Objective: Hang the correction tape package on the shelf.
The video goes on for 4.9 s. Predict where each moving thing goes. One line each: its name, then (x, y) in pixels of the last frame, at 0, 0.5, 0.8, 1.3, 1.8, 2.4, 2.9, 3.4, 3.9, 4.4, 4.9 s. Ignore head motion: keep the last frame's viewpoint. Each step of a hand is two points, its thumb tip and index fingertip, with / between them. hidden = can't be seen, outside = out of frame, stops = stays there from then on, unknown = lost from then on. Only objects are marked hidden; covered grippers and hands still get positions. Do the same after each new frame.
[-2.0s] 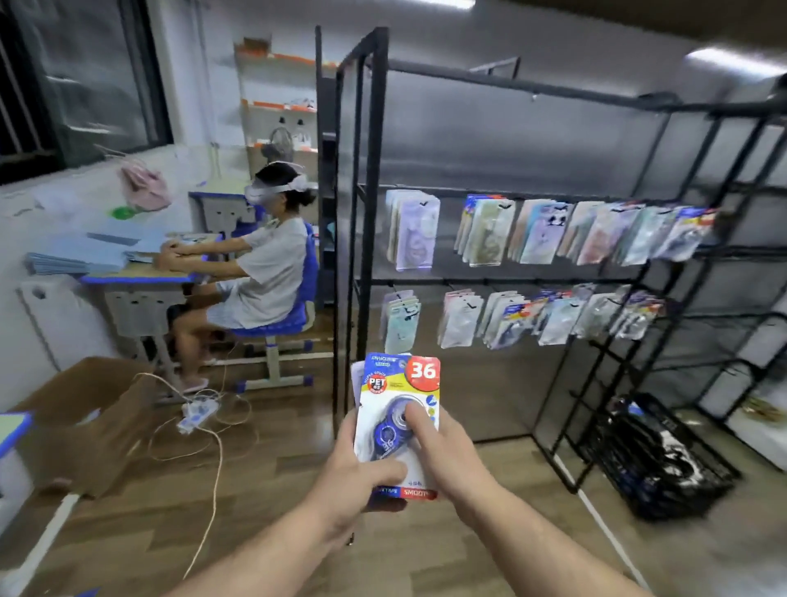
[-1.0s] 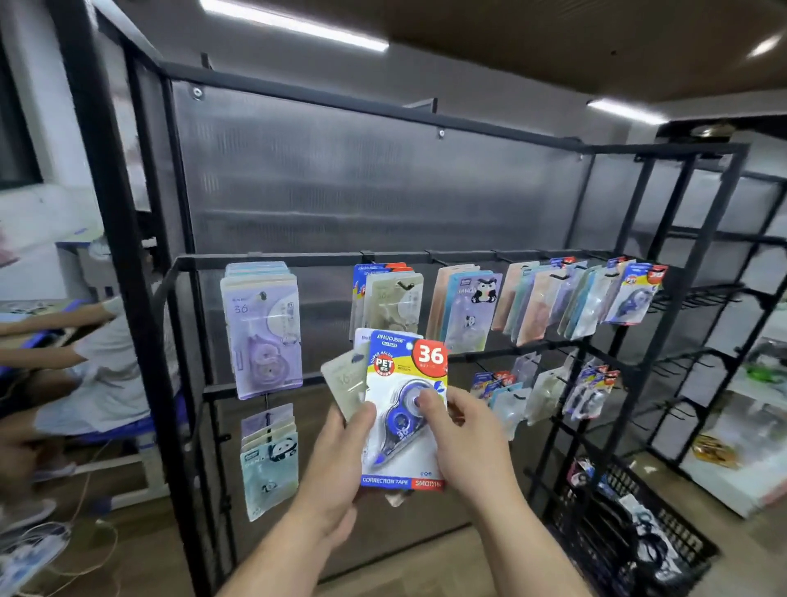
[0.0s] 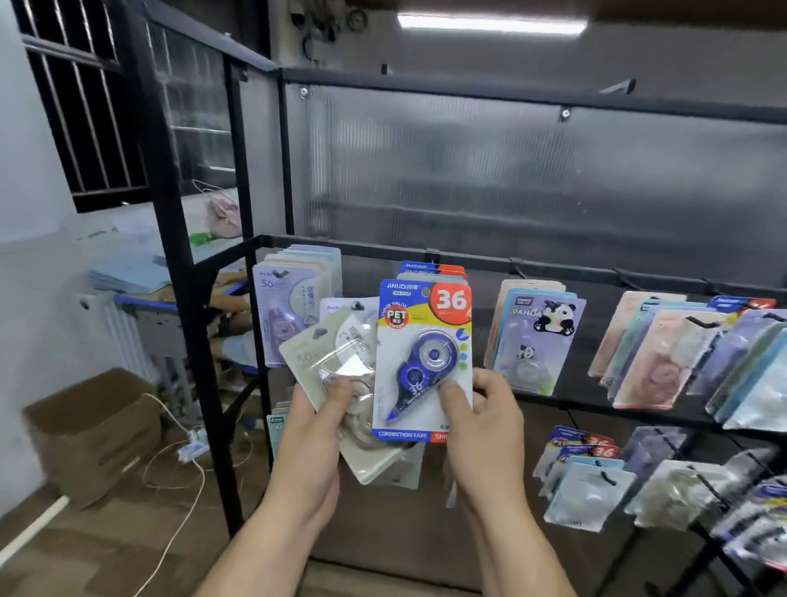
red-and-blue 36 package with blue correction tape: (423, 359) (422, 353) (420, 339) (410, 284) (410, 284) (410, 284) (410, 284) hidden hidden hidden hidden
olive correction tape package: (342, 388) (299, 386) (307, 392) (342, 389) (419, 346) (427, 336) (427, 336) hidden hidden hidden hidden
lavender correction tape package: (347, 310) (310, 317) (319, 325) (342, 317) (322, 356) (328, 362) (345, 366) (395, 344) (406, 335) (424, 278) (424, 278)
green panda correction tape package: hidden hidden hidden hidden hidden hidden (327, 336) (317, 365) (334, 367) (388, 358) (422, 348)
left hand: (347, 378)/(343, 348) (299, 375)/(301, 347) (311, 378)/(312, 350) (347, 387)/(347, 365) (325, 377)/(327, 359) (331, 384)/(331, 380) (350, 394)/(339, 386) (311, 395)/(287, 361) (329, 397)/(326, 385) (376, 391)/(370, 376) (409, 376)/(403, 367)
right hand: (443, 381)/(447, 380) (446, 375)/(448, 380) (446, 382)/(449, 377) (374, 419)/(387, 417) (435, 380)/(439, 384) (432, 390)/(428, 392) (365, 410)/(376, 411) (429, 378)/(432, 376) (431, 366)/(440, 382) (450, 385)/(452, 407) (481, 411)/(486, 392)

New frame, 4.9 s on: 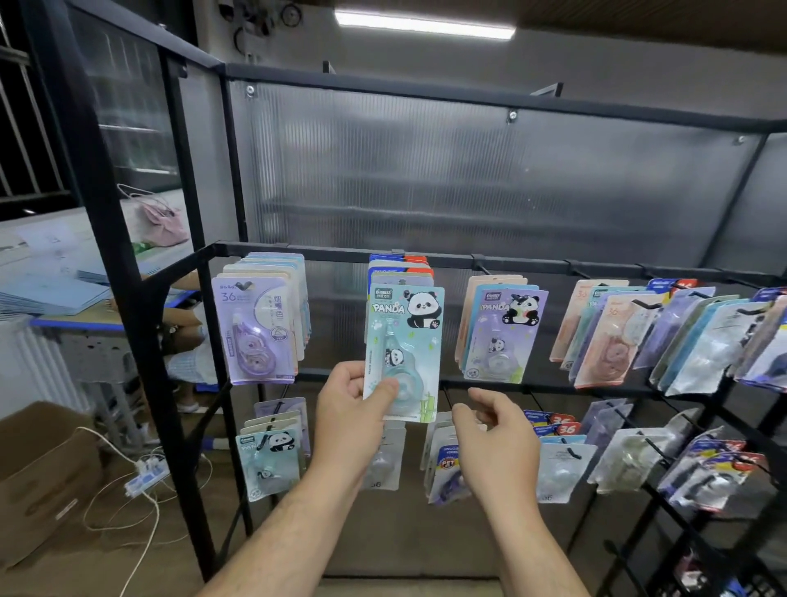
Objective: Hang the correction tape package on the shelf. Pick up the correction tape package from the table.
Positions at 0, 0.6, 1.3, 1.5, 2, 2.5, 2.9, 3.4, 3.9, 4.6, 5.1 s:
green panda correction tape package: (403, 351) (397, 329) (388, 331) stops
left hand: (389, 380)/(382, 372) (387, 359)/(366, 361) outside/(83, 568) outside unknown
right hand: (461, 406)/(465, 388) (450, 414)/(456, 388) outside/(153, 541) outside unknown

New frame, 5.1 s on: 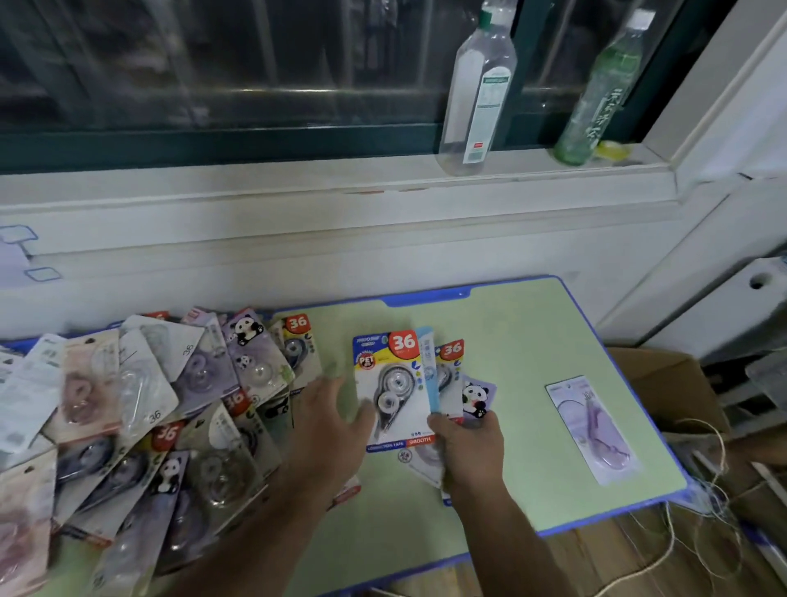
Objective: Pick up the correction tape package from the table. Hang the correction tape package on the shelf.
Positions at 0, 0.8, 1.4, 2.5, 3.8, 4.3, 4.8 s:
purple panda correction tape package: (453, 425) (489, 448) outside hidden hidden hidden hidden
red-and-blue 36 package with gray correction tape: (393, 390) (416, 406) outside hidden hidden hidden hidden
light blue correction tape package: (429, 367) (460, 409) hidden hidden hidden hidden hidden
red-and-blue 36 package with gray correction tape: (449, 375) (456, 355) outside hidden hidden hidden hidden
left hand: (371, 399)/(346, 385) (426, 404)/(431, 382) outside unknown
right hand: (428, 423)/(452, 419) (481, 436)/(488, 423) outside unknown

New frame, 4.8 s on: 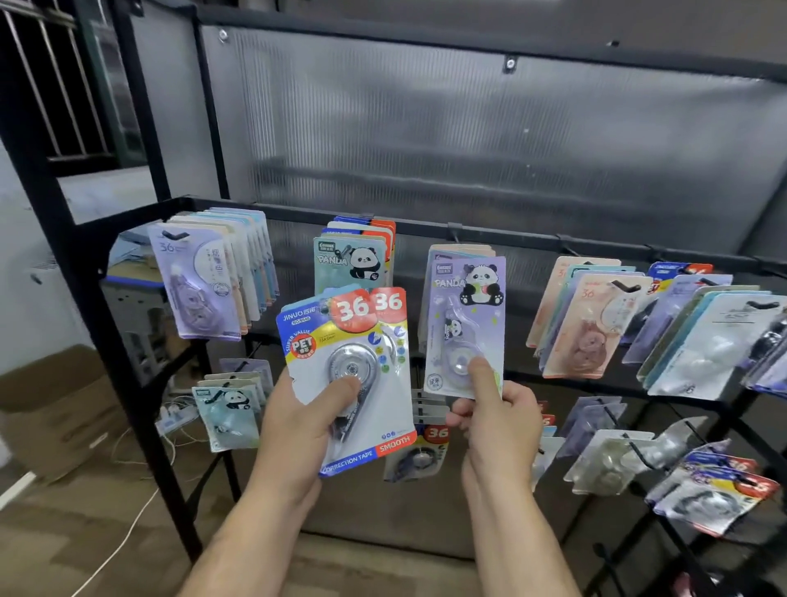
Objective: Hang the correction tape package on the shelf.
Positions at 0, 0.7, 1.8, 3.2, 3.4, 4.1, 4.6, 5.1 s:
purple panda correction tape package: (465, 326) (467, 307) hidden hidden hidden hidden hidden hidden
red-and-blue 36 package with gray correction tape: (347, 379) (379, 389) (467, 334) (465, 311) (465, 311) (465, 311) (465, 311) hidden
light blue correction tape package: hidden hidden (348, 365) (371, 363) (386, 356) (443, 324) (452, 282) (452, 282)
red-and-blue 36 package with gray correction tape: (396, 335) (438, 353) (410, 333) (444, 331) (365, 339) (364, 347) (387, 354) (445, 366)
left hand: (354, 384)/(346, 353) (388, 398)/(386, 362) (352, 362)/(353, 345) (397, 372)/(380, 362) (384, 362)/(373, 361) (342, 362)/(329, 351) (364, 368)/(351, 355) (423, 381)/(402, 345)
right hand: (476, 356)/(481, 384) (429, 398)/(419, 409) (493, 363)/(492, 376) (404, 396)/(418, 389) (419, 390)/(430, 391) (469, 354)/(480, 367) (475, 365)/(463, 399) (443, 391)/(440, 377)

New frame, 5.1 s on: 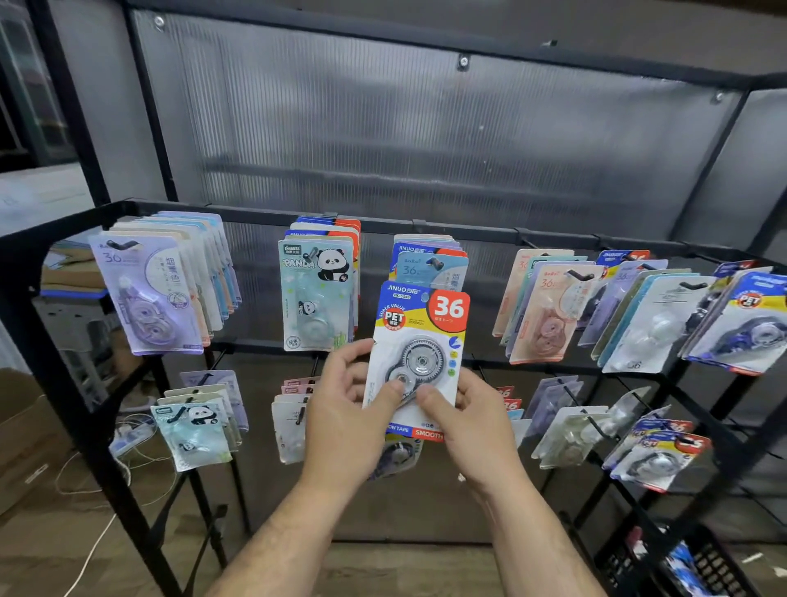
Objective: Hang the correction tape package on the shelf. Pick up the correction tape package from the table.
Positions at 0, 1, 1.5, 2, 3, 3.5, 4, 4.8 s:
red-and-blue 36 package with gray correction tape: (417, 362) (424, 307) (414, 311) stops
left hand: (399, 380)/(377, 346) (379, 376)/(379, 343) (382, 425)/(368, 384) outside/(44, 547) unknown
right hand: (419, 388)/(415, 374) (426, 324)/(440, 376) (401, 422)/(395, 403) (108, 591)/(107, 530) unknown

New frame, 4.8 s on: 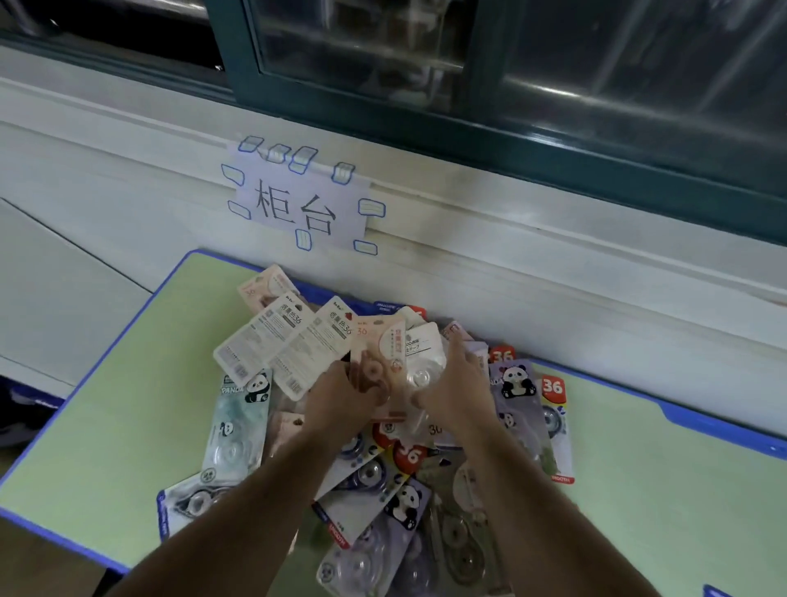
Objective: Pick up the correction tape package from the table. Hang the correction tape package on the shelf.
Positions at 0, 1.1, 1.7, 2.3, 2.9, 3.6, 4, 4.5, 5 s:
pink correction tape package: (379, 366) (426, 354) (500, 445) hidden hidden hidden hidden hidden hidden
bunch of white and purple correction tape packages: (427, 369) (481, 370) (527, 516) hidden hidden hidden hidden hidden hidden
left hand: (383, 390)/(371, 391) (437, 375)/(399, 335) (515, 508)/(527, 458) unknown
right hand: (417, 395)/(461, 326) (463, 379)/(482, 357) (528, 495)/(542, 464) unknown

